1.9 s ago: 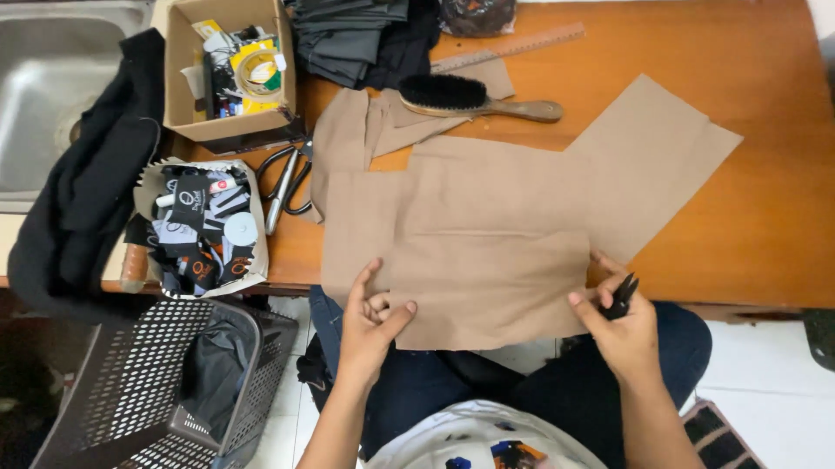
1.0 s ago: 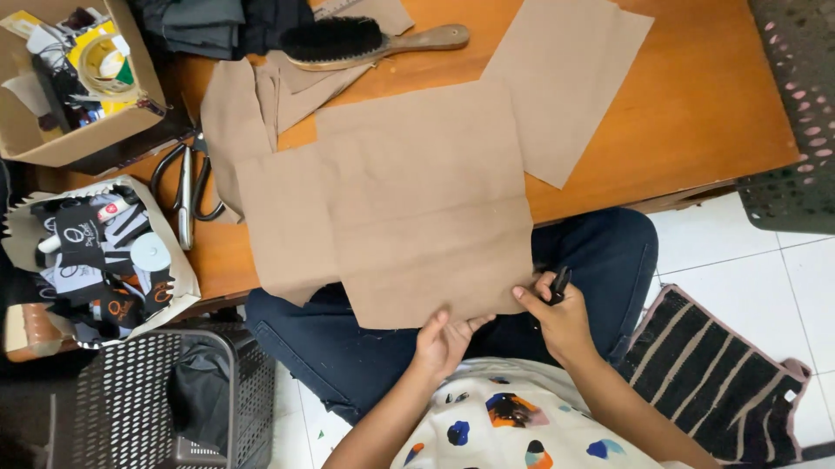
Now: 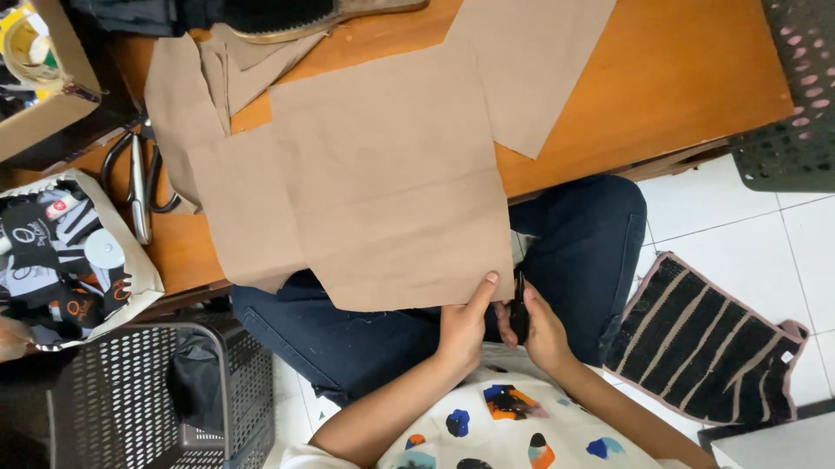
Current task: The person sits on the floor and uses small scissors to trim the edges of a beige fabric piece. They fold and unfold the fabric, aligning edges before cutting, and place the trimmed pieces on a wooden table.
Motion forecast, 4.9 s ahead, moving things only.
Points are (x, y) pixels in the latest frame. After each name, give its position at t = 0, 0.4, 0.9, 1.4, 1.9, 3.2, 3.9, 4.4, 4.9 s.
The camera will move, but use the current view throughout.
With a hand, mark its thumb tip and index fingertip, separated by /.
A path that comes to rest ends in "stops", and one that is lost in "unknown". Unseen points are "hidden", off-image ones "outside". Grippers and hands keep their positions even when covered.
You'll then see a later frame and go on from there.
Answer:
small black thread snips: (519, 306) (518, 305) (517, 293) (519, 285) (518, 286) (520, 285) (520, 282) (519, 279) (556, 269)
left hand: (491, 274)/(479, 260) (500, 275)/(482, 259) (505, 272)/(507, 301) (502, 277)/(499, 265) (502, 278)/(498, 264) (504, 284)/(506, 279) (505, 283)/(507, 283) (504, 284)/(508, 286) (426, 294)/(407, 272)
right hand: (530, 284)/(507, 299) (529, 284)/(496, 298) (529, 270)/(503, 311) (524, 266)/(504, 308) (522, 265)/(505, 307) (526, 266)/(514, 309) (525, 263)/(514, 310) (524, 262)/(513, 304) (535, 271)/(537, 281)

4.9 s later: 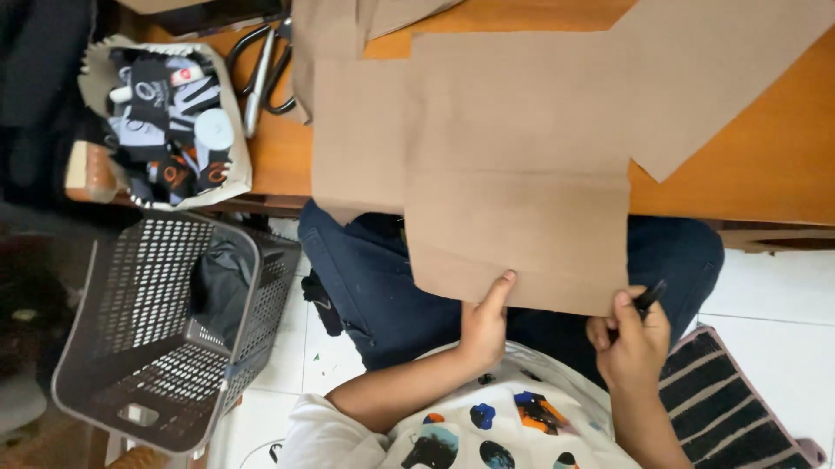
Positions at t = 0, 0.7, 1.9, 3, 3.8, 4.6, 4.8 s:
large beige fabric piece: (517, 172) (513, 172) (514, 174) (556, 141) (559, 181) (548, 181) (548, 185)
small black thread snips: (647, 300) (624, 301) (698, 294) (643, 174) (634, 168) (581, 171) (581, 174)
left hand: (507, 278)/(488, 251) (370, 236)/(389, 226) (436, 247)/(425, 228) (553, 173)/(539, 93) (565, 188)/(567, 166) (569, 194)/(571, 175) (573, 198)/(575, 179)
right hand: (623, 294)/(621, 304) (608, 287)/(610, 299) (676, 263)/(690, 263) (583, 173)/(618, 193) (709, 168)/(607, 180) (600, 131)/(623, 194) (597, 128)/(631, 198)

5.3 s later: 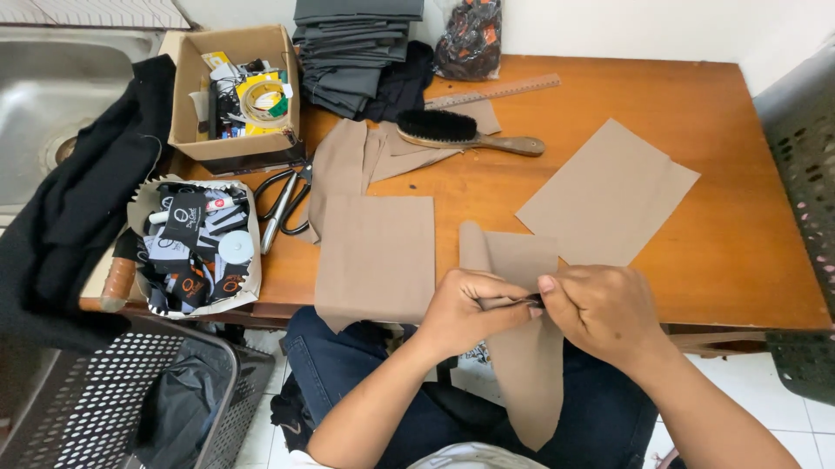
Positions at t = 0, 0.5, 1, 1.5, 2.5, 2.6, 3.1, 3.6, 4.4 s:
large beige fabric piece: (519, 313) (518, 310) (517, 312) (515, 310) (518, 308) (518, 309) (519, 310) (522, 311) (516, 291)
small black thread snips: (535, 300) (537, 299) (541, 295) (536, 296) (541, 301) (538, 302) (540, 305) (539, 303) (589, 253)
left hand: (534, 314)/(537, 300) (532, 317)/(535, 301) (540, 315)/(539, 297) (530, 314)/(532, 297) (536, 315)/(535, 305) (537, 317)/(536, 309) (538, 319)/(539, 308) (541, 316)/(542, 305) (508, 268)/(511, 264)
right hand: (545, 268)/(581, 320) (550, 265)/(581, 319) (554, 263)/(583, 317) (550, 264)/(578, 319) (554, 268)/(585, 323) (553, 270)/(582, 325) (556, 272)/(585, 329) (555, 272)/(582, 322) (551, 260)/(586, 268)

